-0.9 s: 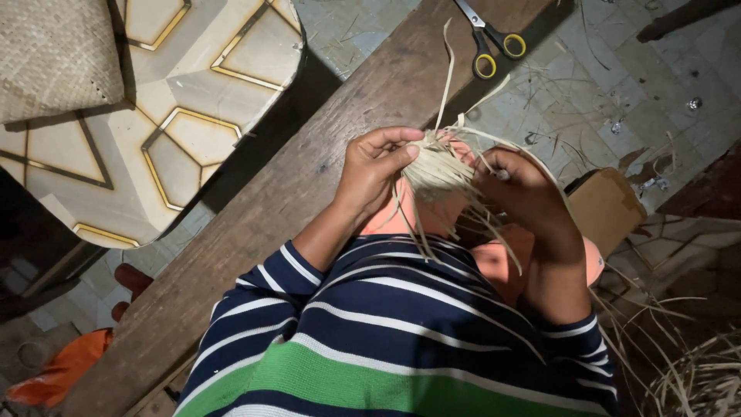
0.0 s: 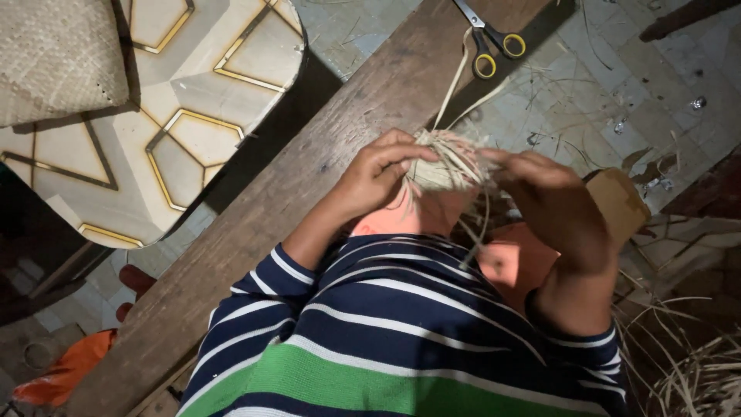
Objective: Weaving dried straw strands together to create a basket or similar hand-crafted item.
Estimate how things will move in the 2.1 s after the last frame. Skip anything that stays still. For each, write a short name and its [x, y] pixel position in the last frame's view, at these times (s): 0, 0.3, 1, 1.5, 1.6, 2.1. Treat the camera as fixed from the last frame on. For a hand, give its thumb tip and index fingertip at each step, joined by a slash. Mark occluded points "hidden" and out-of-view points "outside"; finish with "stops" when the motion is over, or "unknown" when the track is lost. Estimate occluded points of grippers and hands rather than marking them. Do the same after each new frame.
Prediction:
partly woven straw piece: [440, 162] [435, 155] [428, 159] [425, 160] [425, 161] [425, 169]
left hand: [404, 168]/[431, 158] [407, 168]/[432, 123] [412, 170]/[431, 127] [410, 170]/[431, 128] [409, 169]/[431, 128] [410, 169]/[428, 138]
right hand: [503, 180]/[488, 155] [502, 224]/[481, 187] [439, 162]/[437, 158] [438, 164]/[435, 157] [435, 165]/[432, 158] [432, 162]/[433, 152]

